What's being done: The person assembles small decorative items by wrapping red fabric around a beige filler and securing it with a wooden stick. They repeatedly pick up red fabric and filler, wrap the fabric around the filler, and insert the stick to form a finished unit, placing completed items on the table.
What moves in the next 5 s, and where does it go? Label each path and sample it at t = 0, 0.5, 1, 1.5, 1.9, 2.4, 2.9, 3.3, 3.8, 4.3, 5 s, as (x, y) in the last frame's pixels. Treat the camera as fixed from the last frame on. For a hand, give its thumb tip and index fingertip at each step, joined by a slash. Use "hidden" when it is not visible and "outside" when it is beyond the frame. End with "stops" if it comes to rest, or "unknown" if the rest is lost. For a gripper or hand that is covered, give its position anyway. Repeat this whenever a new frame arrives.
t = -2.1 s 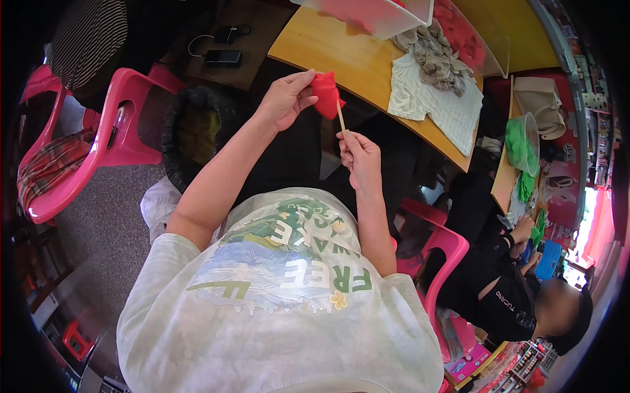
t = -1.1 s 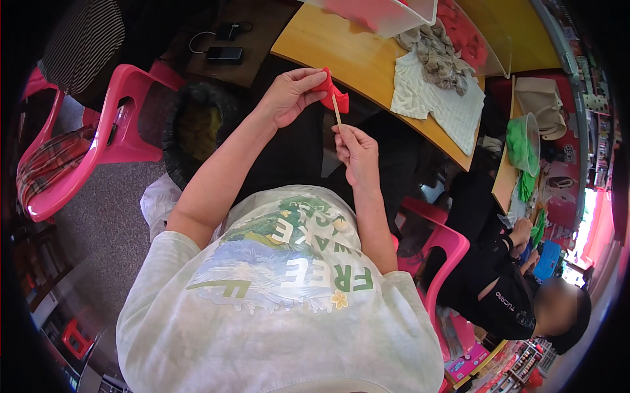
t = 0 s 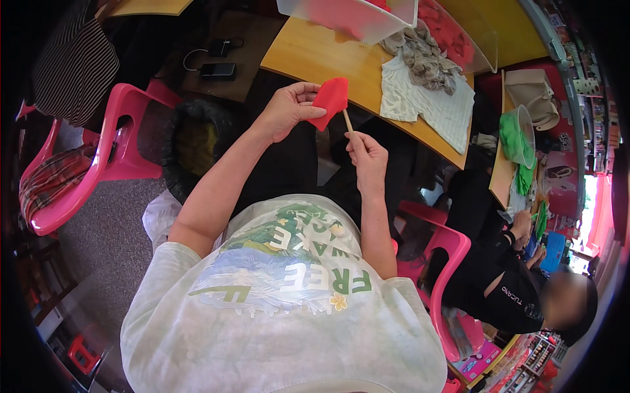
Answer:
red fabric pouch: (330, 100) (319, 105) (322, 106) (327, 108) (330, 110) (324, 104) (316, 101) (322, 89) (342, 82) (357, 71) (362, 71)
wooden stick: (349, 127) (341, 136) (337, 137) (334, 139) (333, 139) (335, 136) (340, 128) (344, 121) (365, 111) (423, 105) (431, 108)
left hand: (324, 110)/(323, 89) (319, 100)/(321, 93) (322, 103)/(322, 98) (325, 105)/(326, 102) (330, 107)/(329, 105) (321, 96)/(322, 94) (314, 90)/(311, 91) (323, 78)/(322, 79) (342, 73)/(340, 76) (359, 61)/(350, 52) (331, 116)/(333, 110)
right hand: (354, 135)/(346, 135) (348, 144)/(341, 146) (342, 144)/(335, 145) (339, 146)/(331, 147) (338, 147)/(330, 148) (339, 143)/(330, 145) (345, 137)/(337, 137) (349, 129)/(343, 128) (366, 120)/(358, 122) (425, 116)/(425, 116) (394, 50)/(391, 44)

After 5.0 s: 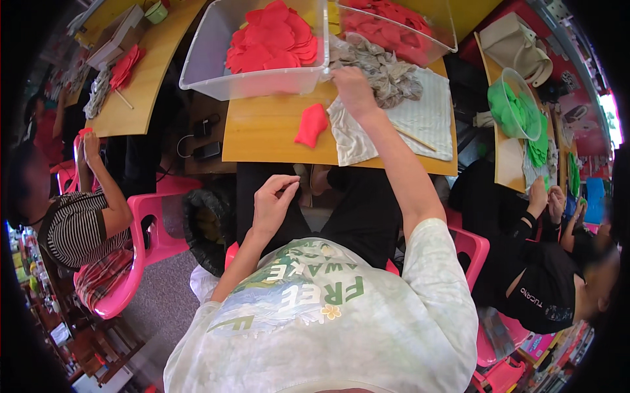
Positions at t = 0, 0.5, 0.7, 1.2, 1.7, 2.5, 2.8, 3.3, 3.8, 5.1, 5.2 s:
beige filler piece: (337, 67) (328, 165) (316, 176) (321, 186) (328, 194) (327, 186) (335, 192) (332, 200) (331, 207) (348, 160) (349, 159)
left hand: (295, 185)/(296, 177) (314, 156)/(320, 157) (315, 166)/(316, 166) (318, 173)/(327, 174) (321, 177)/(330, 178) (317, 180)/(328, 178) (328, 199)/(331, 186) (327, 199)/(332, 187) (328, 195)/(334, 189) (317, 135)/(307, 121) (314, 124)/(300, 113)
right hand: (339, 82)/(334, 76) (344, 155)/(329, 154) (334, 170)/(328, 162) (332, 169)/(335, 151) (337, 176)/(335, 173) (334, 187)/(334, 180) (341, 187)/(336, 181) (336, 194)/(338, 188) (335, 193)/(330, 190) (349, 157)/(350, 146) (350, 155)/(350, 144)

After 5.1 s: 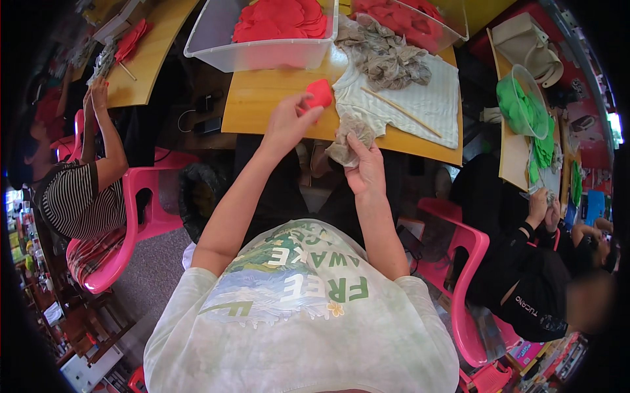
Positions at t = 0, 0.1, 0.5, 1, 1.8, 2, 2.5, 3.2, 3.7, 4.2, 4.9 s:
red fabric pouch: (318, 97) (316, 99) (312, 105) (305, 116) (311, 117) stops
beige filler piece: (350, 139) (351, 137) (354, 136) (343, 124) (343, 127) (340, 129) (336, 131) (322, 139) (331, 126) (329, 130) (325, 128)
left hand: (320, 111)/(311, 97) (317, 100)/(304, 89) (318, 91)/(311, 87) (302, 100)/(301, 99) (313, 104)/(308, 99) (318, 107)/(311, 100) (319, 111)/(310, 101) (319, 118)/(314, 110) (312, 120)/(307, 108) (307, 116)/(310, 112) (313, 114)/(313, 111)
right hand: (352, 135)/(353, 125) (353, 133)/(354, 123) (348, 128)/(353, 118) (334, 123)/(339, 115) (334, 123)/(339, 116) (332, 124)/(336, 115) (328, 123)/(332, 115) (325, 123)/(325, 111) (328, 119)/(326, 112) (325, 118)/(324, 114) (326, 113)/(327, 109)

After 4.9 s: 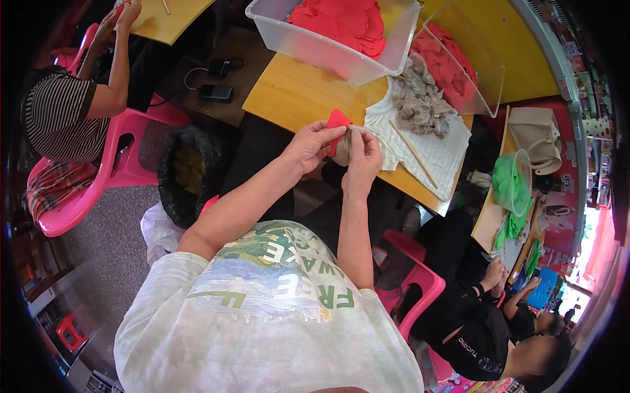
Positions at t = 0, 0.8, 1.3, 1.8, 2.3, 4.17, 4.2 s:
red fabric pouch: (338, 128) (333, 127) (343, 138) (339, 133) (328, 139) (338, 149) (339, 150)
beige filler piece: (348, 145) (340, 147) (354, 145) (342, 155) (341, 151) (361, 149) (361, 150)
left hand: (341, 128)/(340, 124) (338, 125)/(335, 120) (344, 142)/(347, 135) (341, 137)/(339, 130) (331, 145)/(333, 136) (337, 133)/(340, 136) (337, 133)/(340, 135)
right hand: (355, 133)/(356, 128) (344, 129)/(346, 128) (352, 135)/(353, 130) (341, 143)/(353, 128) (343, 143)/(353, 129) (358, 151)/(367, 139) (357, 150)/(366, 138)

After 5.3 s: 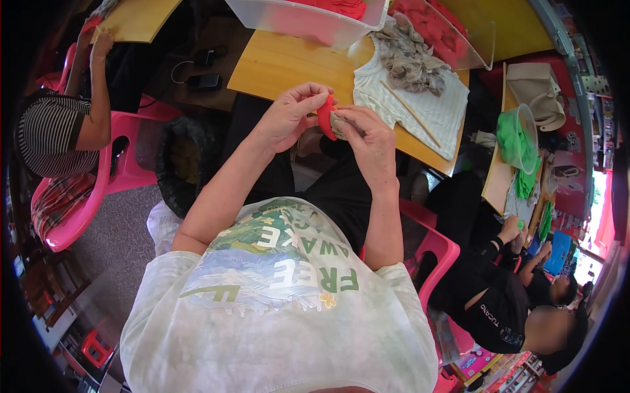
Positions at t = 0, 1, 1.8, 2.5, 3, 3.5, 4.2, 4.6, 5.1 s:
beige filler piece: (340, 124) (342, 115) (354, 122) (354, 117) (352, 122) (344, 123) (341, 117) (335, 118) (349, 123)
left hand: (322, 93)/(330, 93) (329, 94)/(336, 91) (332, 99)/(334, 93) (338, 114)/(338, 104) (334, 109)/(335, 102) (333, 108)/(335, 104) (322, 98)/(322, 97) (323, 100)/(325, 99) (326, 106)/(331, 101)
right hand: (342, 124)/(340, 113) (342, 115)/(345, 105) (339, 113)/(355, 103) (343, 114)/(361, 95) (344, 117)/(348, 112) (334, 120)/(332, 118) (333, 117)/(342, 113) (328, 123)/(328, 117) (340, 118)/(342, 116)

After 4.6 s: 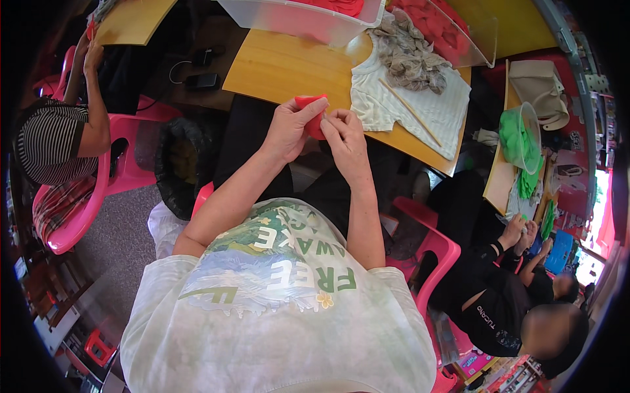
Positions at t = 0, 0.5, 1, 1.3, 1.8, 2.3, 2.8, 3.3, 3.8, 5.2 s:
red fabric pouch: (314, 116) (326, 113) (325, 107) (326, 99) (356, 65) (316, 109) (311, 103) (336, 94) (330, 82) (312, 99)
beige filler piece: (332, 118) (346, 123) (343, 115) (343, 106) (366, 67) (326, 102) hidden hidden hidden (314, 93)
left hand: (319, 100)/(321, 99) (322, 107)/(327, 101) (320, 113)/(323, 106) (318, 126)/(323, 120) (317, 151)/(321, 149) (300, 92)/(309, 87) (300, 88)/(307, 85) (282, 90)/(289, 87) (293, 128)/(295, 124) (296, 98)/(308, 91)
right hand: (324, 124)/(325, 117) (336, 118)/(339, 116) (330, 118)/(338, 107) (340, 109)/(349, 100) (361, 82)/(368, 69) (327, 113)/(329, 97) (324, 117)/(329, 109) (345, 103)/(349, 89) (336, 84)/(348, 66) (321, 111)/(327, 100)

